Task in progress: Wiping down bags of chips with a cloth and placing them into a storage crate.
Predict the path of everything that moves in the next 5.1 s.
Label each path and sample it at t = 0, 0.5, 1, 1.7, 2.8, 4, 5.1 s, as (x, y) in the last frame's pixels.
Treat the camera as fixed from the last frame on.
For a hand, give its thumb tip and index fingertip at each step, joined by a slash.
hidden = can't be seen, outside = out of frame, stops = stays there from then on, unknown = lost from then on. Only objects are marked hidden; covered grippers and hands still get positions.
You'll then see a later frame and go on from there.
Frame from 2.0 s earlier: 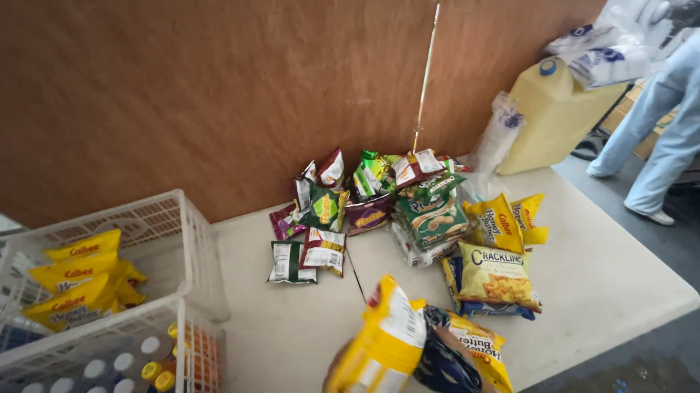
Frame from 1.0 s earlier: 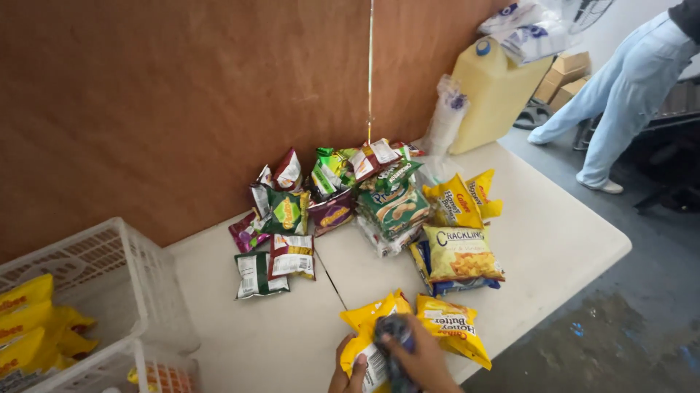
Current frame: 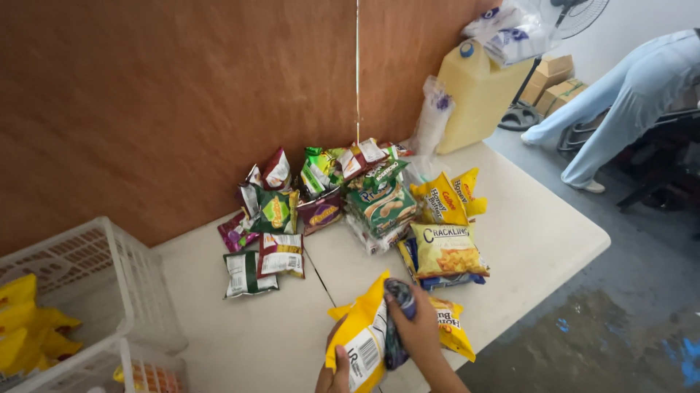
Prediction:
dark blue patterned cloth: (397, 319) (366, 338) (404, 306) (385, 299) (388, 354) (298, 333) (63, 363)
yellow Honey Butter chip bag: (361, 341) (367, 318) (363, 330) (322, 316) (322, 309) (159, 384) outside
left hand: (338, 349)/(345, 324) (346, 329)/(351, 305) (339, 335)/(354, 327) (263, 337)/(294, 315) (362, 384)/(367, 336) (191, 372)/(170, 350) outside
right hand: (390, 305)/(399, 291) (357, 337)/(359, 317) (398, 287)/(407, 274) (377, 286)/(389, 273) (372, 298)/(353, 293) (262, 312)/(256, 303) (9, 357)/(24, 342)

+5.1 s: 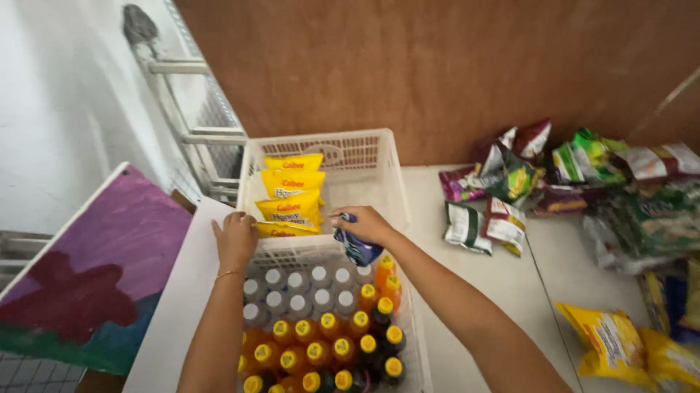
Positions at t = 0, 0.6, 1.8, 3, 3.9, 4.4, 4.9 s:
dark blue patterned cloth: (357, 242) (552, 359) outside (606, 344) (689, 392) outside outside
yellow Honey Butter chip bag: (289, 229) (299, 231) (390, 241) stops
yellow Honey Butter chip bag: (605, 344) (605, 344) (605, 344) (573, 302) (621, 320) outside (658, 348)
left hand: (256, 225)/(255, 220) (286, 231)/(279, 224) (532, 283)/(511, 285) (568, 331)/(560, 315) (598, 375)/(601, 363) outside/(663, 335) outside/(628, 357)
right hand: (333, 222)/(333, 214) (559, 327)/(544, 315) outside (597, 333)/(597, 306) outside/(672, 358) outside outside

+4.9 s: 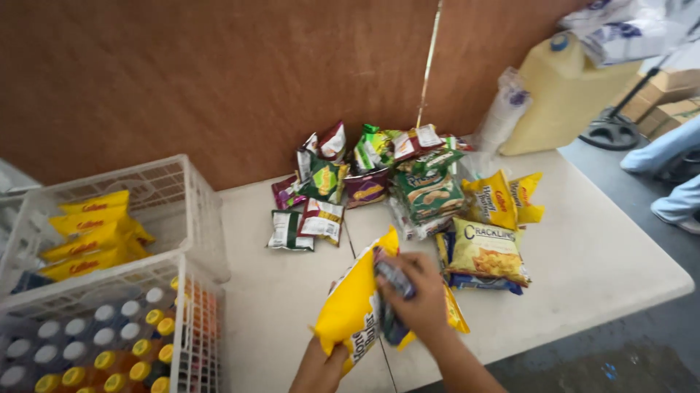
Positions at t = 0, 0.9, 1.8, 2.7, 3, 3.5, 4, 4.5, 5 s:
dark blue patterned cloth: (392, 293) (407, 276) (340, 347) (464, 294) (475, 263) (335, 324) (373, 292) (390, 266) (386, 283)
yellow Honey Butter chip bag: (355, 303) (349, 298) (323, 272) (379, 336) (332, 293) (336, 261) (350, 310) (360, 320) (353, 301)
left hand: (342, 353)/(351, 318) (341, 352)/(346, 330) (319, 329)/(323, 305) (304, 311)/(330, 303) (287, 320)/(283, 298) (328, 306)/(302, 268) (363, 352)/(335, 290) (350, 354)/(337, 293) (343, 349)/(333, 292)
right hand: (380, 282)/(384, 257) (399, 258)/(406, 244) (323, 350)/(324, 321) (459, 304)/(428, 288) (505, 245)/(500, 225) (327, 336)/(329, 301) (357, 292)/(364, 250) (381, 253)/(391, 227) (374, 274)/(380, 248)

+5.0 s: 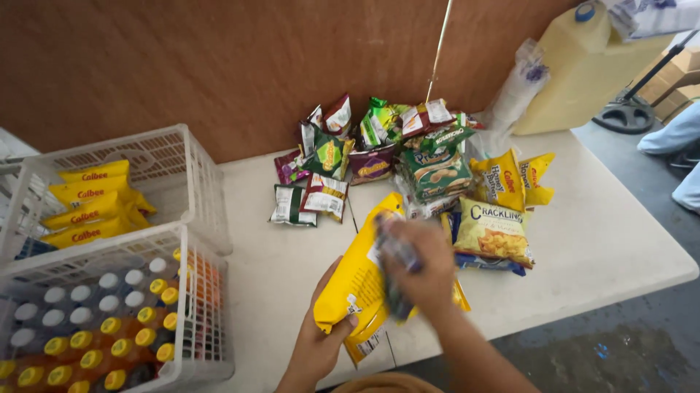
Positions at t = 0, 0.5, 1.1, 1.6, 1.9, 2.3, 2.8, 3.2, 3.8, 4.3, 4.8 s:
dark blue patterned cloth: (397, 262) (367, 301) (377, 309) (456, 291) (512, 267) (476, 257) (381, 294) (399, 256) (377, 266) (374, 296) (355, 284)
yellow Honey Butter chip bag: (363, 278) (355, 260) (348, 260) (354, 306) (416, 316) (370, 278) (354, 273) (360, 288) (354, 292) (326, 328) (216, 291)
left hand: (352, 324)/(343, 269) (345, 314)/(323, 257) (334, 315)/(310, 261) outside/(305, 287) (280, 291)/(330, 271) (306, 290)/(308, 263) (327, 280)/(319, 256) (329, 289)/(332, 268) (338, 289)/(343, 262) (317, 312)/(326, 295) (204, 292)/(213, 256)
right hand: (385, 253)/(393, 228) (354, 302)/(356, 270) (362, 306)/(365, 278) (455, 258)/(441, 240) (519, 288)/(467, 274) (483, 236)/(480, 208) (370, 289)/(371, 265) (388, 237)/(397, 219) (366, 250)/(376, 234) (370, 302)/(343, 253) (228, 299)/(230, 274)

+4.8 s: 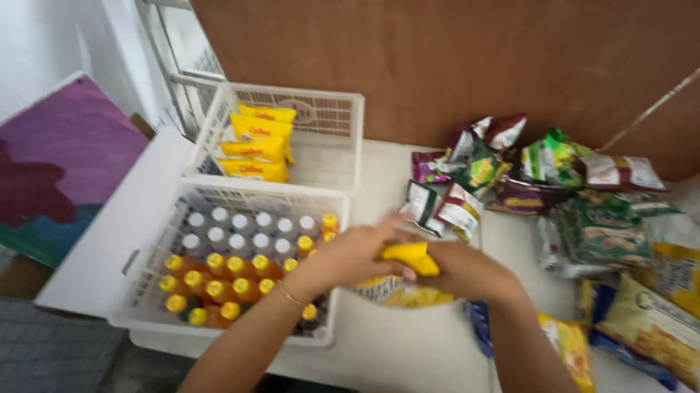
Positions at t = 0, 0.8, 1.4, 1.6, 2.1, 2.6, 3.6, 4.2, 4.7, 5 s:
dark blue patterned cloth: (480, 325) (480, 325) (480, 325) (480, 325) (480, 325) (480, 325) (480, 325) (480, 325) (480, 325) (488, 306)
yellow Honey Butter chip bag: (402, 275) (264, 162) (259, 166) (255, 173) (255, 167) (256, 168) (241, 165) stops
left hand: (417, 278)/(417, 243) (258, 172)/(264, 155) (243, 163)/(246, 166) (253, 182)/(253, 152) (268, 189)/(272, 169) (276, 190)/(268, 176) (252, 160)/(260, 142) (271, 164)/(268, 159) (284, 159)/(281, 151) (380, 158)/(379, 142)
right hand: (410, 287)/(406, 260) (292, 178)/(299, 150) (290, 200)/(303, 184) (288, 208)/(296, 199) (286, 167)/(285, 162) (281, 167)/(281, 167) (262, 131)/(302, 131) (274, 167)/(284, 169) (453, 246)/(469, 228) (462, 325)/(470, 301)

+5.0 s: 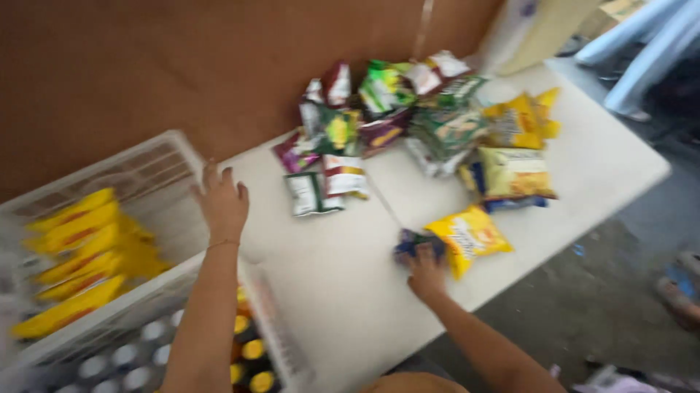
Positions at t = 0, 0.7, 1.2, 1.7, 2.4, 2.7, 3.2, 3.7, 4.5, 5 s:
dark blue patterned cloth: (419, 248) (464, 304) (500, 247) (468, 246) (492, 266) (505, 239) (501, 218) (529, 214) (580, 210) (565, 270)
yellow Honey Butter chip bag: (468, 239) (470, 251) (438, 261) (447, 259) (471, 255) (490, 258) (523, 267) (529, 256) (552, 262) (509, 247)
left hand: (241, 186)/(229, 170) (436, 250)/(441, 262) (419, 256)/(405, 254) (422, 266)/(407, 258) (437, 288)/(427, 264) (453, 287)/(419, 240) (474, 310)/(437, 247) (472, 289)/(445, 244) (488, 324)/(452, 244) (475, 300)/(456, 266)
right hand: (411, 274)/(404, 251) (483, 299)/(469, 278) (516, 242)/(518, 224) (449, 263)/(446, 230) (485, 289)/(460, 267) (480, 257)/(477, 230) (486, 224)/(481, 200) (501, 226)/(501, 203) (535, 241)/(531, 192) (530, 299)/(512, 265)

